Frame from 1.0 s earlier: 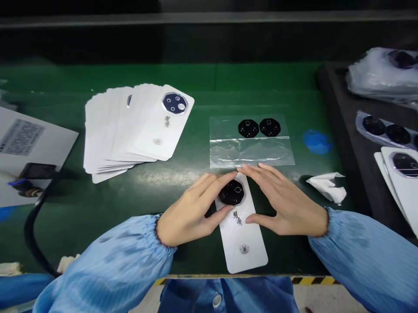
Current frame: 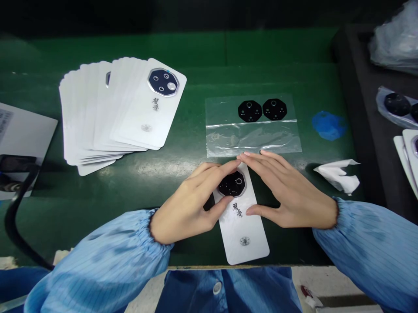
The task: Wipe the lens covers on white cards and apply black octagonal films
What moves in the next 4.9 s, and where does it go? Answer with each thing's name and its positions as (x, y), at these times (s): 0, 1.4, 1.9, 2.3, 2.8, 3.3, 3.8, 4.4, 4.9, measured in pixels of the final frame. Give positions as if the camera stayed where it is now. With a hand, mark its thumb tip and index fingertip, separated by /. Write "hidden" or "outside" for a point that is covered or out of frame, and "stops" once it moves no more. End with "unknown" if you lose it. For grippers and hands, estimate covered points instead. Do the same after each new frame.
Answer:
black octagonal film: (231, 183) (233, 182) (233, 182) (232, 183) (234, 181) (233, 182) (237, 193) (239, 199) (239, 199)
white card with octagonal lens cover: (241, 214) (241, 213) (241, 212) (240, 212) (240, 212) (240, 210) (239, 219) (242, 236) (241, 234)
left hand: (229, 195)/(242, 161) (233, 193)/(240, 156) (232, 192)/(238, 151) (233, 195)/(229, 145) (237, 200)/(234, 158) (244, 212)/(234, 158) (241, 209)/(233, 158) (233, 188)/(235, 180) (246, 212)/(234, 165)

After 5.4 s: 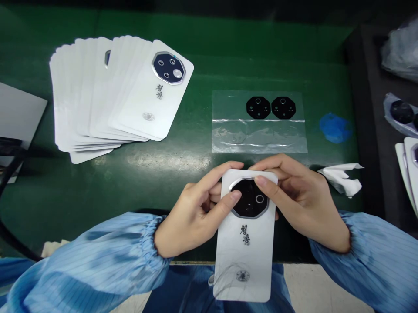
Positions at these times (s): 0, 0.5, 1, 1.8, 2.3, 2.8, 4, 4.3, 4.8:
black octagonal film: (249, 198) (248, 200) (246, 199) (244, 199) (245, 190) (271, 234) hidden hidden hidden
white card with octagonal lens cover: (246, 234) (245, 234) (245, 233) (244, 233) (248, 228) (275, 266) outside outside outside
left hand: (242, 192)/(244, 168) (236, 190)/(243, 168) (244, 200)/(241, 169) (233, 187)/(242, 173) (226, 182)/(225, 167) unknown
right hand: (255, 178)/(251, 177) (256, 179)/(252, 178) (254, 178)/(250, 177) (254, 179)/(250, 178) (244, 192)/(243, 159) (259, 220)/(256, 179) (260, 260)/(249, 247) (256, 275)/(250, 276) (256, 261)/(248, 270)

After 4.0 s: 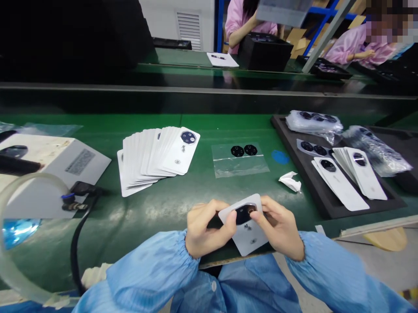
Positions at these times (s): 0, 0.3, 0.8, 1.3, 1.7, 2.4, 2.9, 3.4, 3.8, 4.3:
black octagonal film: (244, 214) (240, 216) (238, 213) (238, 210) (234, 210) (342, 160) (332, 165) (340, 168) stops
white card with octagonal lens cover: (247, 226) (244, 225) (243, 223) (241, 217) (239, 216) (351, 182) (337, 183) (345, 184) stops
white card with octagonal lens cover: (182, 150) (182, 150) (182, 150) (182, 150) (182, 150) (182, 150) (182, 150) (182, 150) (183, 146) (225, 204)
left hand: (232, 210)/(232, 215) (230, 212)/(229, 219) (228, 214)/(230, 215) (231, 214)/(232, 216) (233, 213)/(228, 219) (235, 202)/(232, 218) (236, 202)/(229, 216) (221, 177)/(217, 178) (182, 147)/(172, 137) (214, 209)/(204, 189)
right hand: (250, 210)/(245, 210) (250, 217)/(247, 216) (249, 213)/(245, 211) (251, 211)/(249, 211) (251, 216)/(248, 215) (340, 161)/(339, 159) (332, 175)/(337, 171) (315, 169)/(329, 154) (234, 178)/(228, 166) (227, 204)/(235, 165)

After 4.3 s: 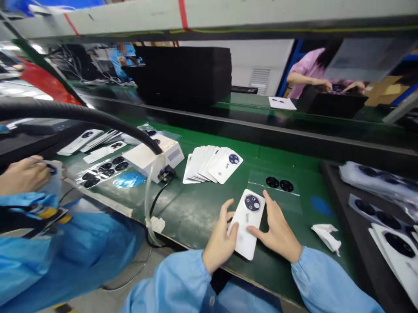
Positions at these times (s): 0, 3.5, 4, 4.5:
white card with octagonal lens cover: (246, 223) (264, 215) (249, 241) (242, 266)

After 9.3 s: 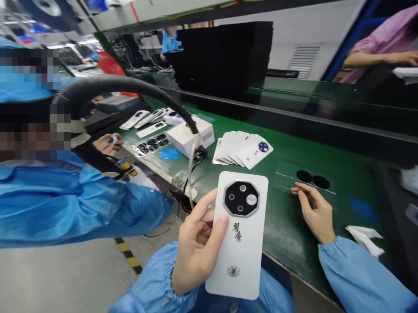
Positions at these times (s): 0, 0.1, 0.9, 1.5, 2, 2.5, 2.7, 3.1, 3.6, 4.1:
white card with octagonal lens cover: (238, 235) (248, 237) (260, 241) (261, 240) (265, 232) (328, 192) (302, 193) (300, 195) (300, 194) (303, 196)
white wiping cloth: (366, 239) (366, 239) (366, 239) (366, 239) (366, 239) (413, 230) outside (331, 200) (328, 206) (322, 201)
left hand: (230, 212)/(224, 190) (241, 212)/(233, 190) (252, 215)/(245, 189) (251, 215)/(246, 190) (256, 206)/(247, 183) (336, 174)/(328, 158) (305, 179)/(300, 167) (295, 188)/(299, 174) (294, 187)/(298, 174) (295, 195)/(302, 178)
right hand: (298, 191)/(296, 184) (302, 190)/(299, 184) (297, 192)/(294, 185) (297, 192)/(294, 186) (335, 212)/(334, 198) (364, 229)/(354, 230) (357, 201)/(358, 196) (319, 204)/(319, 198) (320, 205)/(315, 197) (313, 201)/(314, 198)

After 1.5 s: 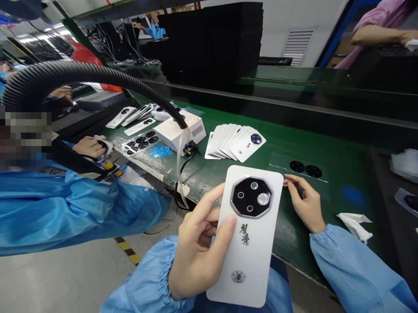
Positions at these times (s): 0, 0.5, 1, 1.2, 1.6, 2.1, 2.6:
white card with octagonal lens cover: (246, 237) (249, 227) (318, 182) (293, 184) (291, 186) stops
white wiping cloth: (356, 226) (356, 226) (402, 216) outside (322, 188) (319, 194) (313, 189)
left hand: (235, 211)/(232, 185) (240, 201)/(232, 178) (325, 162)/(318, 146) (295, 169)/(291, 157) (286, 179)/(290, 165) (285, 178)/(289, 165) (287, 186)/(293, 168)
right hand: (289, 183)/(286, 177) (326, 200)/(326, 187) (354, 216)/(345, 217) (347, 189)/(348, 184) (310, 194)/(310, 187) (311, 195)/(306, 187) (304, 191)/(305, 188)

